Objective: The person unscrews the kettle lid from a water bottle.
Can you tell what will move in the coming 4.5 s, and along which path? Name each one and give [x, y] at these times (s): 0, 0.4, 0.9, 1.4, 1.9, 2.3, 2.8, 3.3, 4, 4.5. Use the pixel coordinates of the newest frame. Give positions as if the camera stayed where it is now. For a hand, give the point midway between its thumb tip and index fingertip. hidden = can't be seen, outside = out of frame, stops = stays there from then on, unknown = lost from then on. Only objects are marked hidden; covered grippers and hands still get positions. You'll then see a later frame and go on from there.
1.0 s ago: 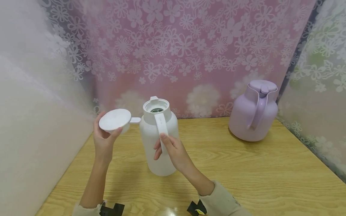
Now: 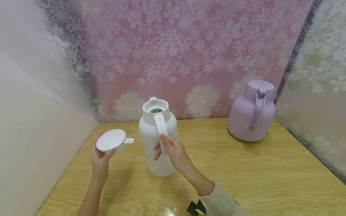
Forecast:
white kettle lid: [112, 141] [113, 145] [115, 150] [114, 153] [118, 152] [120, 151] [127, 155] [131, 156] stops
left hand: [114, 139] [115, 143] [116, 147] [117, 146] [122, 146] [128, 146] [134, 151] [139, 154] [140, 154] [142, 151]

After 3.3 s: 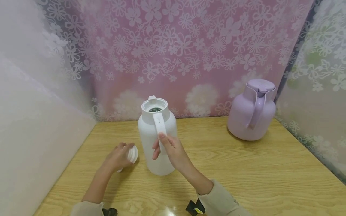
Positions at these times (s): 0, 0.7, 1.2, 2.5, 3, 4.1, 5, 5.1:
left hand: [138, 153] [139, 153] [141, 150] [138, 143] [127, 126] [219, 121] [238, 107] [238, 108]
right hand: [161, 141] [161, 141] [161, 141] [179, 134] [216, 125] [286, 115] [278, 108] [278, 108]

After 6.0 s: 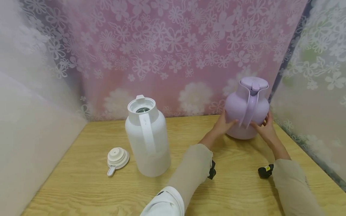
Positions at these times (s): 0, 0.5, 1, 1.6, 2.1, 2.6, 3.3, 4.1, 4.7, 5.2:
purple kettle: [247, 110] [247, 110] [248, 111] [250, 112] [252, 114] [250, 118] [242, 123] [231, 128] [226, 132] [221, 134]
purple kettle lid: [254, 83] [255, 83] [255, 83] [258, 84] [265, 86] [261, 88] [253, 91] [242, 95] [235, 100] [230, 103]
left hand: [234, 112] [234, 113] [235, 113] [236, 115] [237, 116] [235, 121] [228, 126] [219, 133] [215, 138] [212, 141]
right hand: [262, 114] [262, 115] [263, 115] [265, 116] [267, 119] [266, 124] [262, 128] [254, 132] [248, 135] [244, 138]

